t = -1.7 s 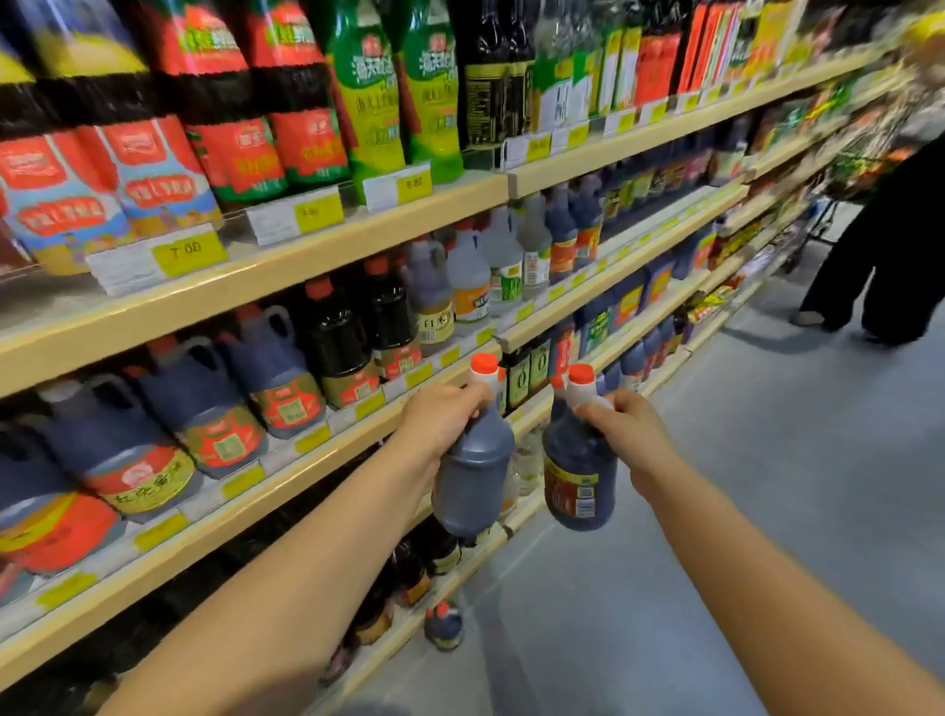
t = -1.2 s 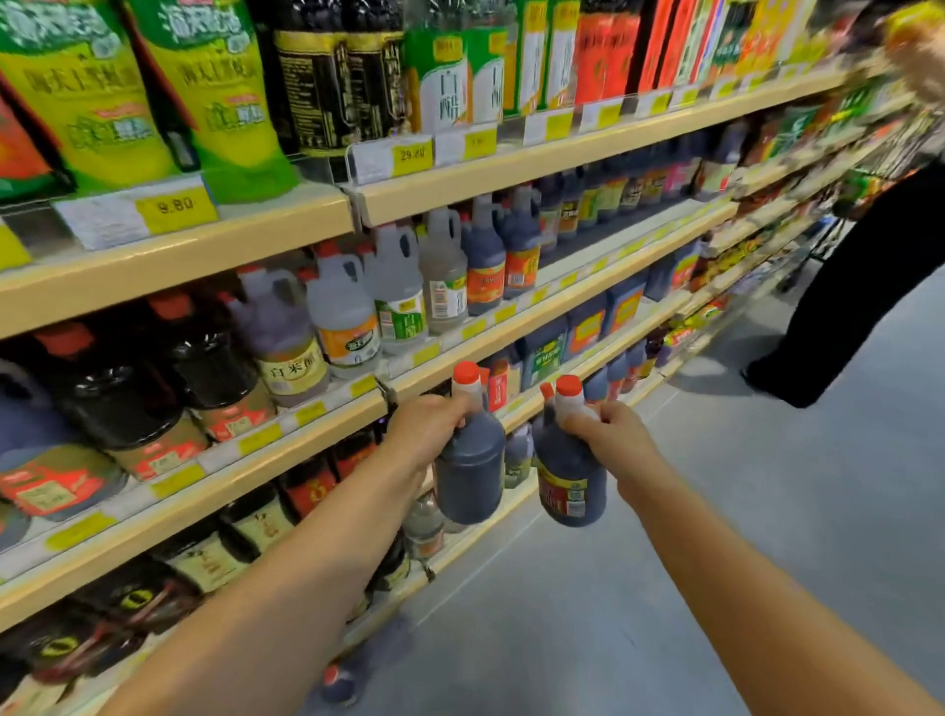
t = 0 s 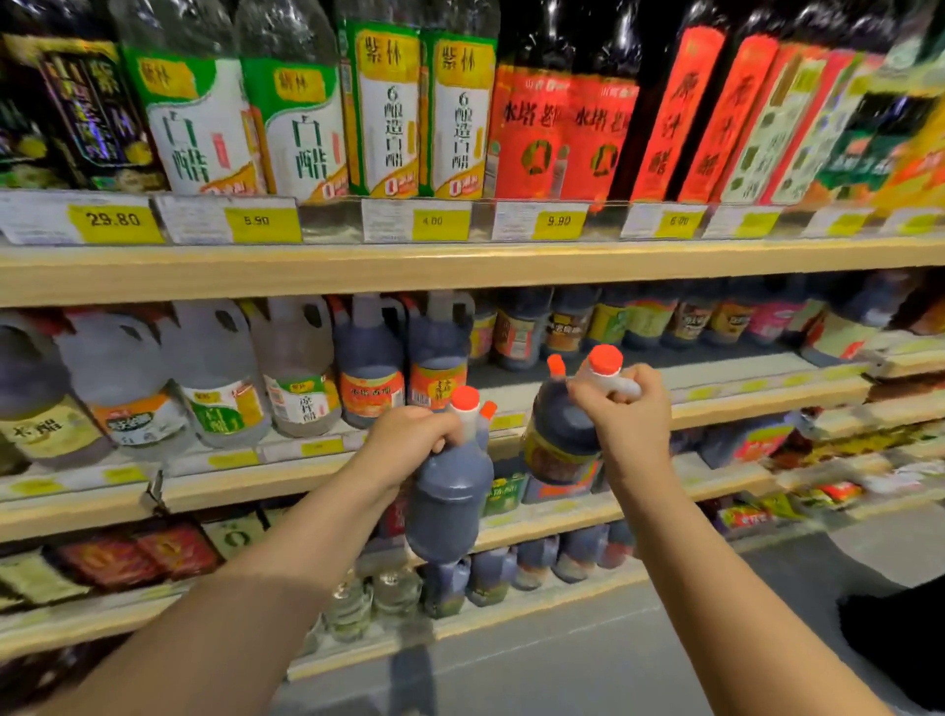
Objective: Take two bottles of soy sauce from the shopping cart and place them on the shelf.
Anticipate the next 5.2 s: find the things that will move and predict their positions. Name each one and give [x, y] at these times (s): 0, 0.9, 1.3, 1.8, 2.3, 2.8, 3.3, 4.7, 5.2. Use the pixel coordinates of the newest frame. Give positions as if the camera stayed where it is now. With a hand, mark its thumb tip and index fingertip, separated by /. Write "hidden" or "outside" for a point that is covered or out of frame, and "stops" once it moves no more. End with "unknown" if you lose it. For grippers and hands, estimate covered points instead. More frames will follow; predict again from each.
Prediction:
soy sauce jug with red and yellow label: [565, 425] [539, 367] [518, 358] [556, 353] [556, 353] [556, 353] [525, 352] [497, 359] [488, 362]
soy sauce jug with orange-red label: [447, 487] [474, 462] [473, 447] [490, 429] [595, 412] [619, 369] [573, 352] [568, 346] [571, 354]
left hand: [461, 429]/[442, 439] [455, 409]/[443, 416] [453, 395]/[441, 404] [478, 356]/[490, 371] [614, 377]/[599, 383] [565, 380]/[567, 381] [511, 367]/[509, 333] [505, 403]/[511, 342] [412, 559]/[392, 517]
right hand: [571, 383]/[613, 395] [507, 319]/[530, 313] [494, 300]/[516, 291] [530, 408]/[539, 410] [511, 452]/[575, 414] [572, 392]/[609, 349] [550, 385]/[564, 358] [556, 374]/[580, 325] [455, 523]/[452, 472]

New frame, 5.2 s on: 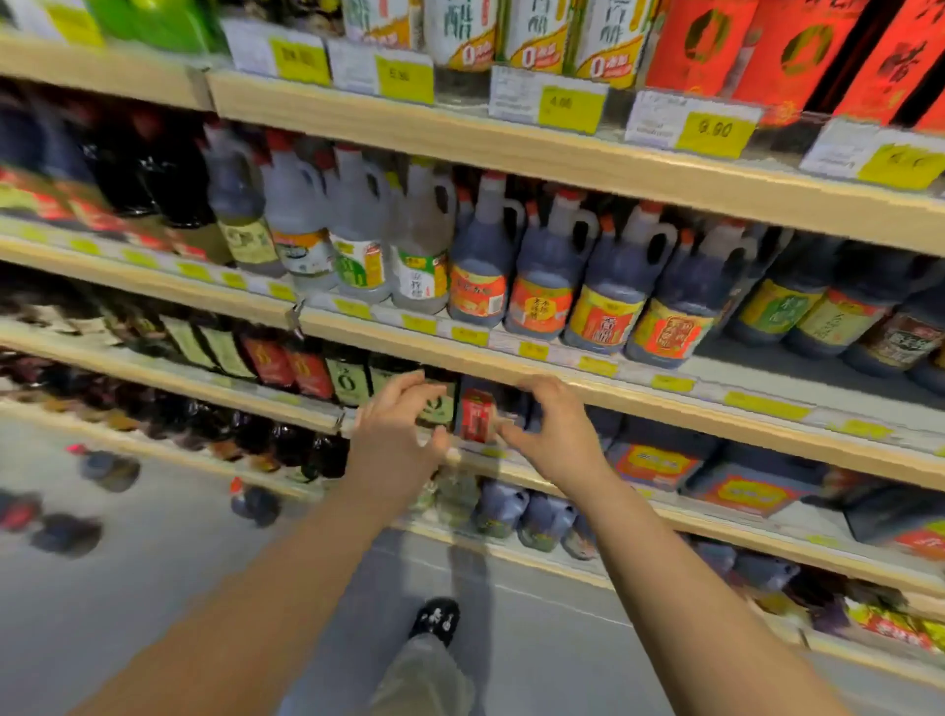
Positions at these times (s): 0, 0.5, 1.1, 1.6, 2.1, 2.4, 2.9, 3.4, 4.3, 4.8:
left hand: [444, 424]/[444, 388] [132, 516]/[104, 480] outside outside outside outside outside outside outside unknown
right hand: [498, 421]/[515, 380] [223, 520]/[238, 455] outside outside outside outside outside outside outside unknown

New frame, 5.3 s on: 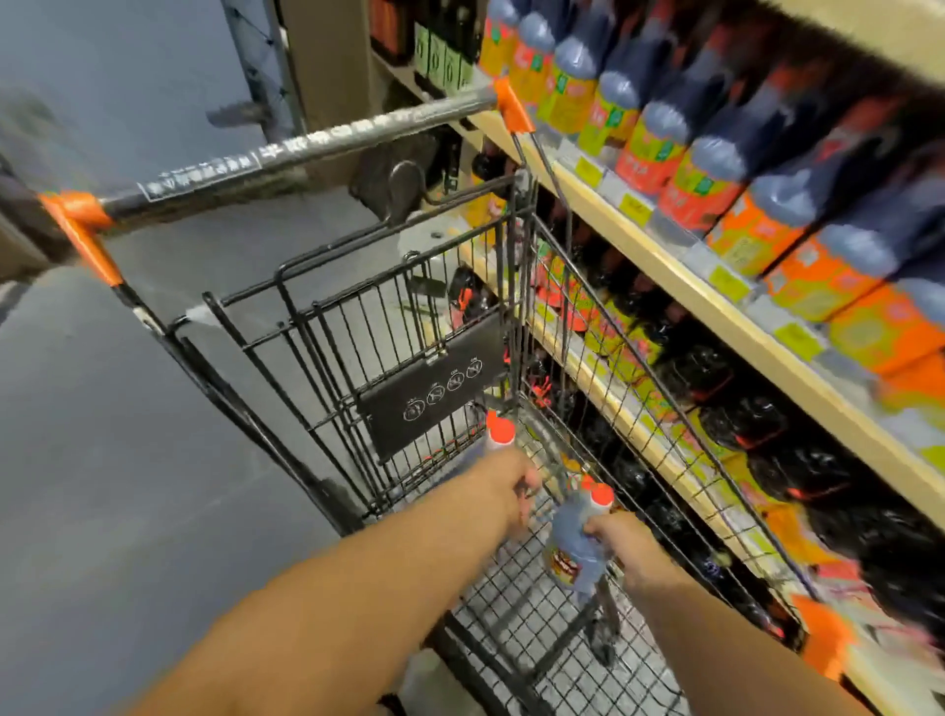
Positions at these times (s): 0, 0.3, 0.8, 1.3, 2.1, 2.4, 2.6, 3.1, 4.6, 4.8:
soy sauce jug with brown label: [577, 540] [709, 564] outside hidden hidden hidden hidden hidden hidden hidden
soy sauce jug with green and yellow label: [487, 452] [656, 437] hidden hidden hidden hidden hidden hidden hidden hidden
left hand: [539, 497]/[528, 477] [704, 488]/[699, 466] unknown
right hand: [578, 532]/[590, 536] [735, 547]/[748, 563] unknown

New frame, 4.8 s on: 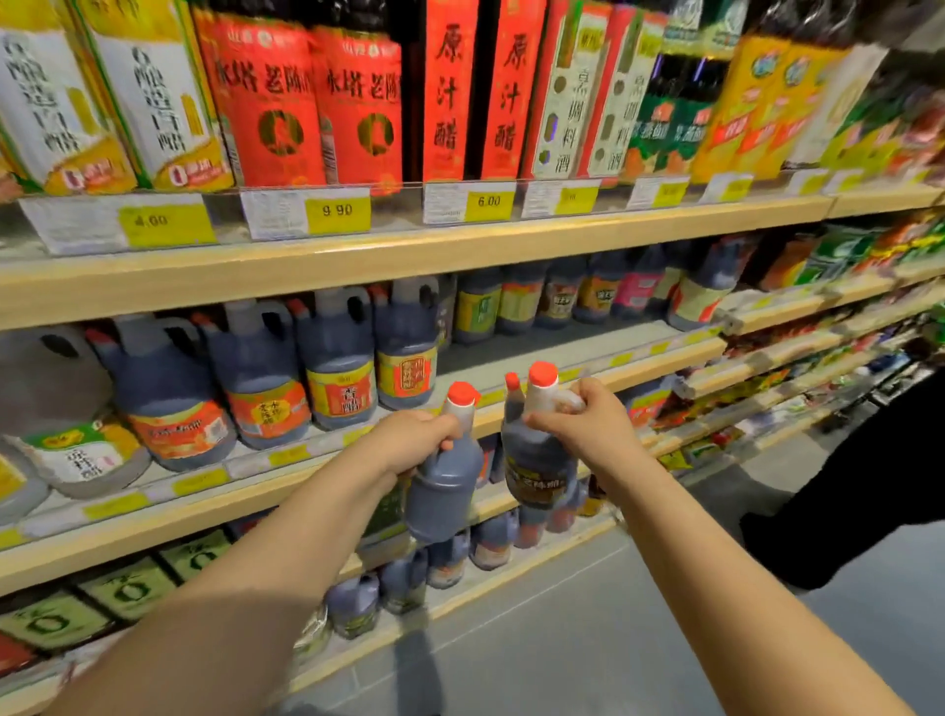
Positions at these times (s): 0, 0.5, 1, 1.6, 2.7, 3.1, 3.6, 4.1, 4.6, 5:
soy sauce jug with brown label: [539, 449] [603, 319] [542, 327] [503, 328] [567, 312] [567, 312] [501, 324] [500, 318] [484, 329] [479, 329]
soy sauce jug with green and yellow label: [442, 475] [498, 439] [492, 428] [479, 426] [567, 347] [569, 358] [544, 320] [530, 325] [534, 324] [525, 323]
left hand: [457, 428]/[448, 444] [485, 397]/[489, 409] [472, 384]/[474, 394] [463, 382]/[465, 394] [601, 317]/[595, 326] [602, 346]/[617, 348] [502, 350]/[491, 322] [510, 345]/[500, 306] [478, 391]/[484, 334] [468, 384]/[482, 324]
right hand: [524, 415]/[566, 409] [544, 340]/[579, 322] [481, 321]/[511, 312] [466, 317]/[484, 303] [516, 408]/[549, 362] [553, 382]/[572, 347] [522, 350]/[546, 313] [520, 349]/[520, 323] [531, 358]/[543, 308] [528, 349]/[537, 304]

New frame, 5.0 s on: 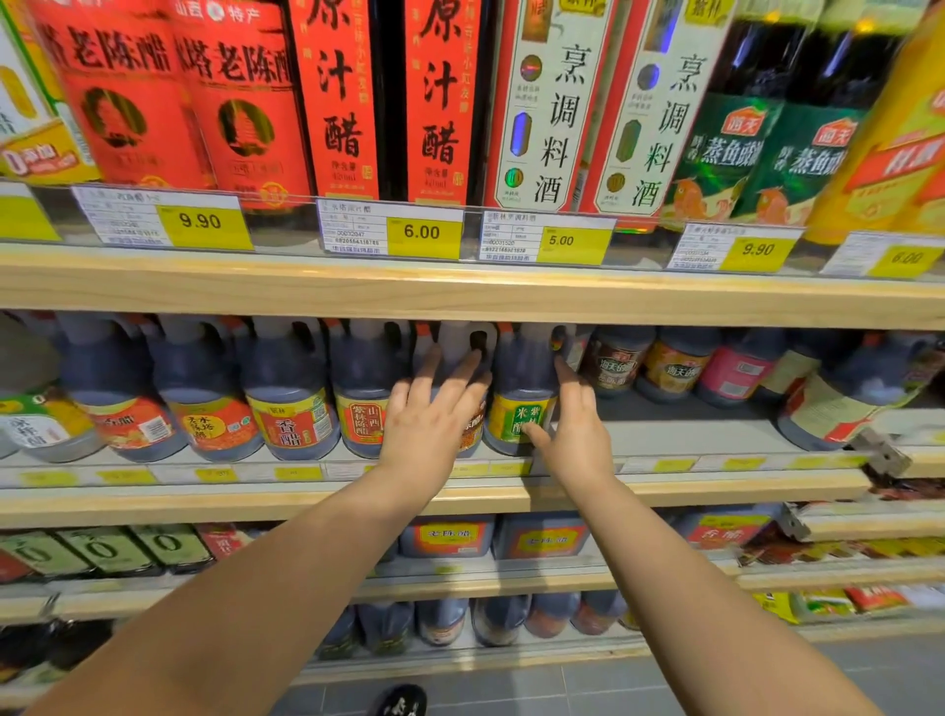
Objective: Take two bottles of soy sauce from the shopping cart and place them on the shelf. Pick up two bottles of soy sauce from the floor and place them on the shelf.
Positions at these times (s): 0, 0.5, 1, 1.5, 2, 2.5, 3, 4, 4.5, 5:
left hand: [437, 447]/[470, 379] [450, 530]/[454, 459] outside outside unknown
right hand: [527, 423]/[555, 367] [501, 510]/[513, 431] [313, 715]/[322, 674] outside outside outside outside outside outside outside

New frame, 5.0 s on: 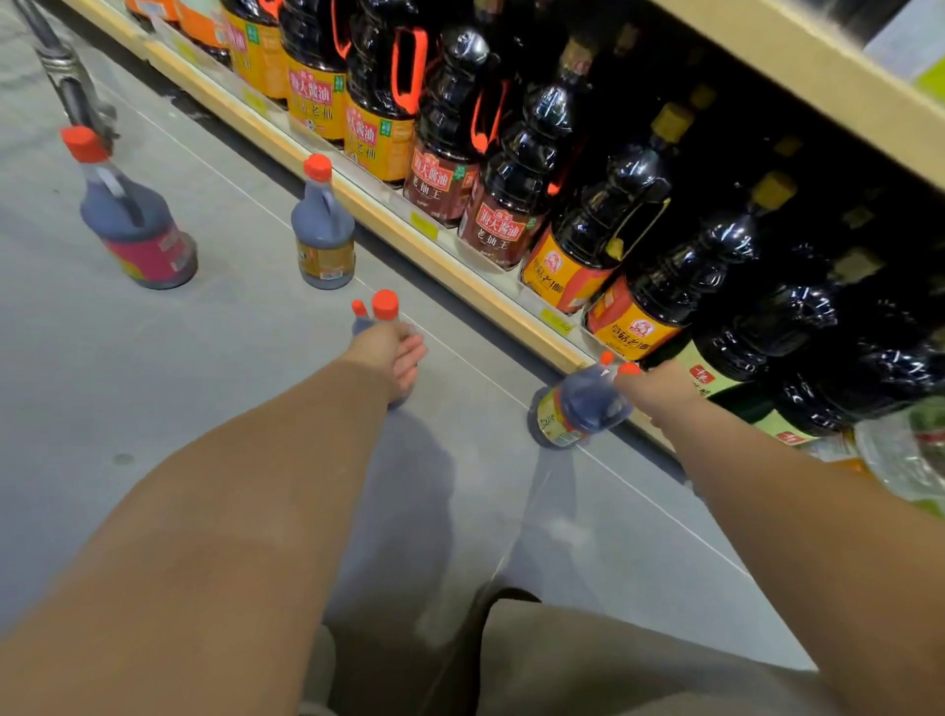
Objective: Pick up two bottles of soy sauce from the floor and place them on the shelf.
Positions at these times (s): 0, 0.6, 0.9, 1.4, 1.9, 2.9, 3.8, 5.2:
soy sauce jug with dark red label: [381, 343] [392, 343] [354, 371] [326, 205] hidden hidden hidden hidden
soy sauce jug with lime-green label: [583, 403] [552, 401] [495, 370] [483, 214] hidden hidden hidden hidden
left hand: [409, 330]/[414, 327] [416, 363]/[420, 349] [369, 336]/[362, 340] [367, 140]/[332, 107] unknown
right hand: [614, 382]/[629, 388] [556, 378]/[562, 382] [502, 314]/[505, 319] [491, 127]/[516, 130] unknown

